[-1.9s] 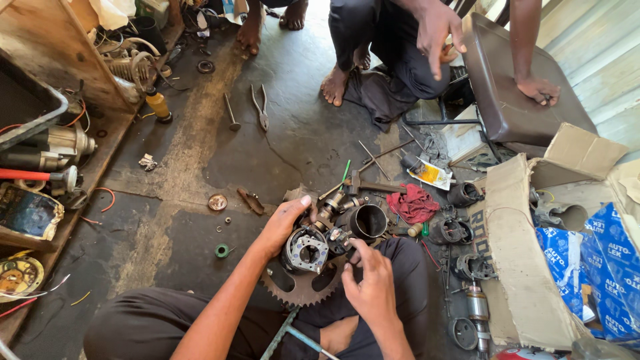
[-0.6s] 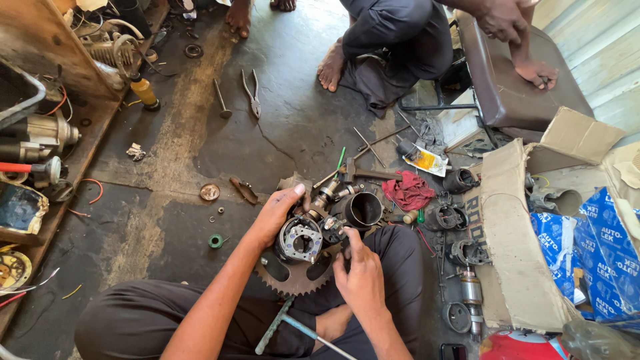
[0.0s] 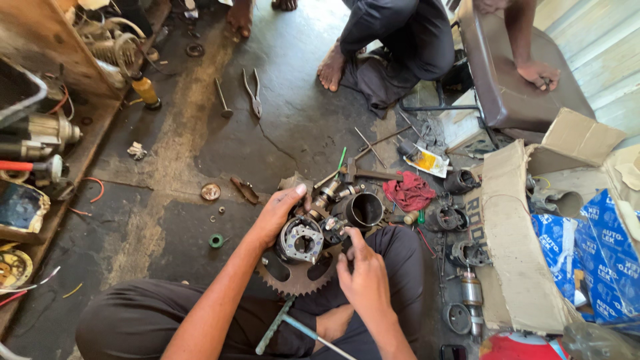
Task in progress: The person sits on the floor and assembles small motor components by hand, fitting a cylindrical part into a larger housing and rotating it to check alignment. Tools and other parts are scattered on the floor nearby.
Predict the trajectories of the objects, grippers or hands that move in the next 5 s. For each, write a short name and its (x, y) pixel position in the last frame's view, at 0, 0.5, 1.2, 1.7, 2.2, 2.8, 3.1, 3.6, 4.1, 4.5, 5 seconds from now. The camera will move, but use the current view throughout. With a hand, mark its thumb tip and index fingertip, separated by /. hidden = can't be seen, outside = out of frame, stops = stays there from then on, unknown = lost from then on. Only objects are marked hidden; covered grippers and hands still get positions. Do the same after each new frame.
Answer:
right hand: (343, 256)/(349, 226) (348, 248)/(339, 215) (339, 253)/(355, 210) (365, 275)/(380, 241) (365, 274)/(376, 244) (366, 274)/(379, 244) (366, 274)/(378, 245) (355, 257)/(369, 229) (330, 242)/(338, 218) (330, 235)/(338, 218) (330, 233)/(341, 207)

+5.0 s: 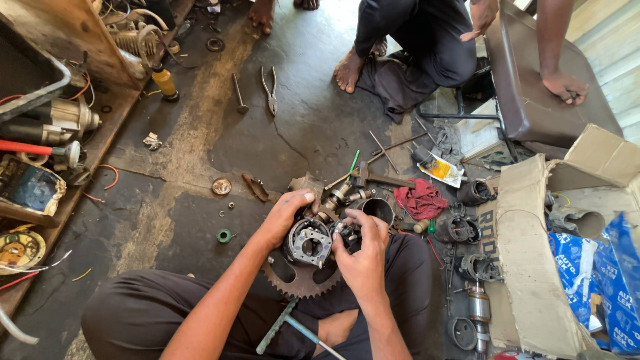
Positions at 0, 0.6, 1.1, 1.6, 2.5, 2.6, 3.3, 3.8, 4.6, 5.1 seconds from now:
right hand: (337, 236)/(350, 211) (335, 235)/(344, 207) (361, 241)/(366, 232) (355, 255)/(361, 222) (362, 255)/(382, 220) (355, 263)/(362, 225) (353, 265)/(356, 224) (352, 259)/(365, 222) (336, 242)/(372, 211) (334, 236)/(373, 207)

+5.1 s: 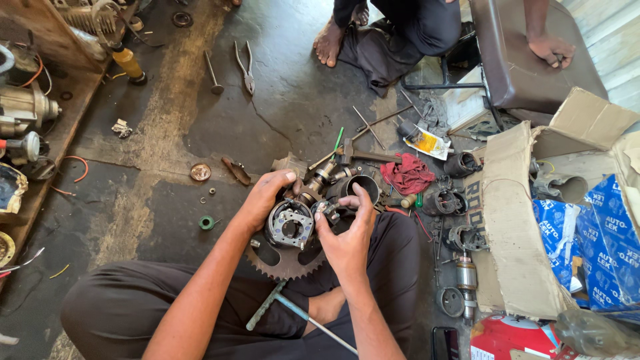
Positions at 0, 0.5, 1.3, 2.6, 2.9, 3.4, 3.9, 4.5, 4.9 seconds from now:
left hand: (292, 175)/(293, 193) (290, 175)/(292, 193) (290, 174)/(294, 191) (287, 179)/(294, 193) (287, 179)/(296, 193) (290, 179)/(299, 191) (294, 178)/(300, 192) (287, 172)/(293, 185) (289, 173)/(281, 186)
right hand: (320, 217)/(358, 184) (323, 220)/(354, 189) (407, 228)/(383, 204) (339, 239)/(355, 217) (345, 232)/(381, 209) (325, 238)/(341, 216) (389, 274)/(416, 247) (382, 290)/(398, 271) (383, 290)/(399, 271)

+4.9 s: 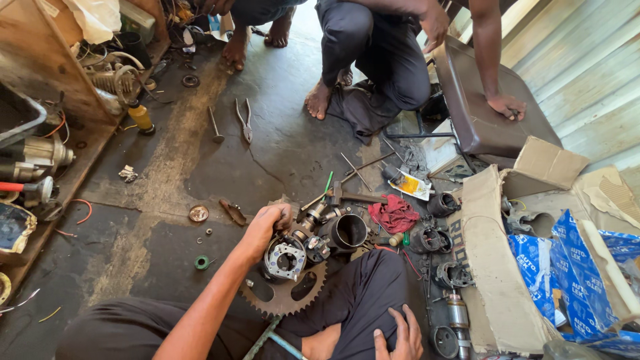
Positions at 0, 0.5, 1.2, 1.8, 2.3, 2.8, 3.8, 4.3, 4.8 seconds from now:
starter motor housing with silver brush plate: (284, 259) (285, 259) (287, 261) (282, 260) (279, 261) (289, 260) (301, 256) stops
left hand: (283, 213)/(275, 225) (282, 218)/(278, 229) (280, 219)/(275, 231) (276, 223)/(273, 232) (273, 222)/(269, 231) (287, 219)/(293, 226) (286, 276)/(299, 236) (306, 283)/(309, 244) (304, 288)/(306, 241)
right hand: (378, 333)/(393, 312) (380, 334)/(394, 312) (380, 335)/(396, 313) (375, 326)/(390, 308) (374, 334)/(388, 313) (373, 321)/(386, 304) (295, 274)/(311, 236) (318, 285)/(327, 258) (315, 287)/(307, 261)

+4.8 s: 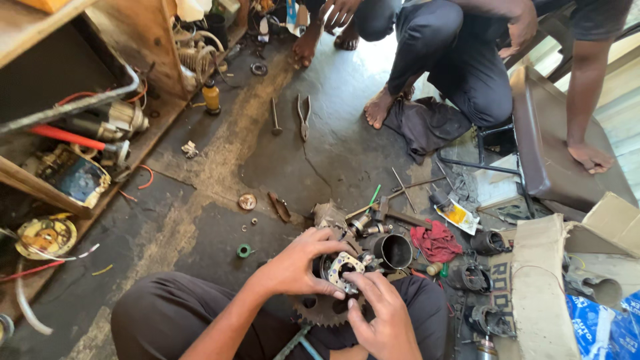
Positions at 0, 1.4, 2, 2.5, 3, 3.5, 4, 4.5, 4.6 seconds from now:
starter motor housing with silver brush plate: (341, 271) (335, 267) (335, 267) (333, 266) (332, 266) (331, 266) (333, 267) (329, 263) (329, 263)
left hand: (340, 300)/(349, 252) (331, 296)/(348, 249) (329, 298)/(346, 253) (328, 297)/(345, 253) (328, 298)/(345, 253) (327, 298)/(344, 253) (327, 298)/(344, 254) (328, 292)/(343, 249) (327, 292)/(343, 249)
right hand: (351, 302)/(348, 274) (340, 290)/(341, 270) (338, 294)/(341, 269) (335, 290)/(337, 274) (334, 287)/(336, 272) (337, 288)/(337, 275) (339, 293)/(341, 274) (334, 291)/(335, 272) (334, 289)/(335, 273)

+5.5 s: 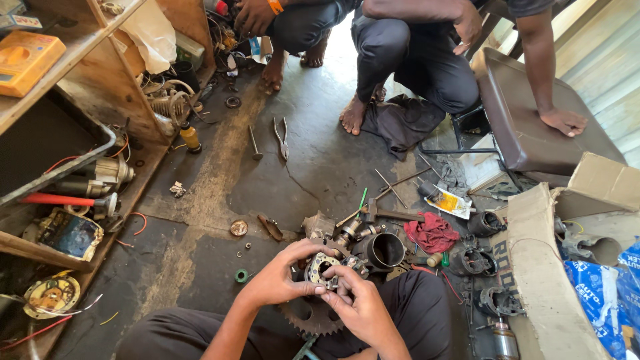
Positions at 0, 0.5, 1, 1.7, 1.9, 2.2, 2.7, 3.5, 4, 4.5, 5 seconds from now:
left hand: (322, 294)/(330, 254) (322, 294)/(329, 254) (323, 294)/(331, 254) (325, 304)/(331, 260) (322, 306)/(332, 261) (321, 306)/(331, 262) (322, 306)/(328, 263) (323, 280)/(325, 261) stops
right hand: (325, 295)/(328, 274) (324, 293)/(326, 277) (330, 296)/(328, 277) (335, 290)/(338, 267) (334, 281)/(339, 263) (335, 279)/(339, 263) (330, 277)/(333, 262) (330, 279)/(339, 263) stops

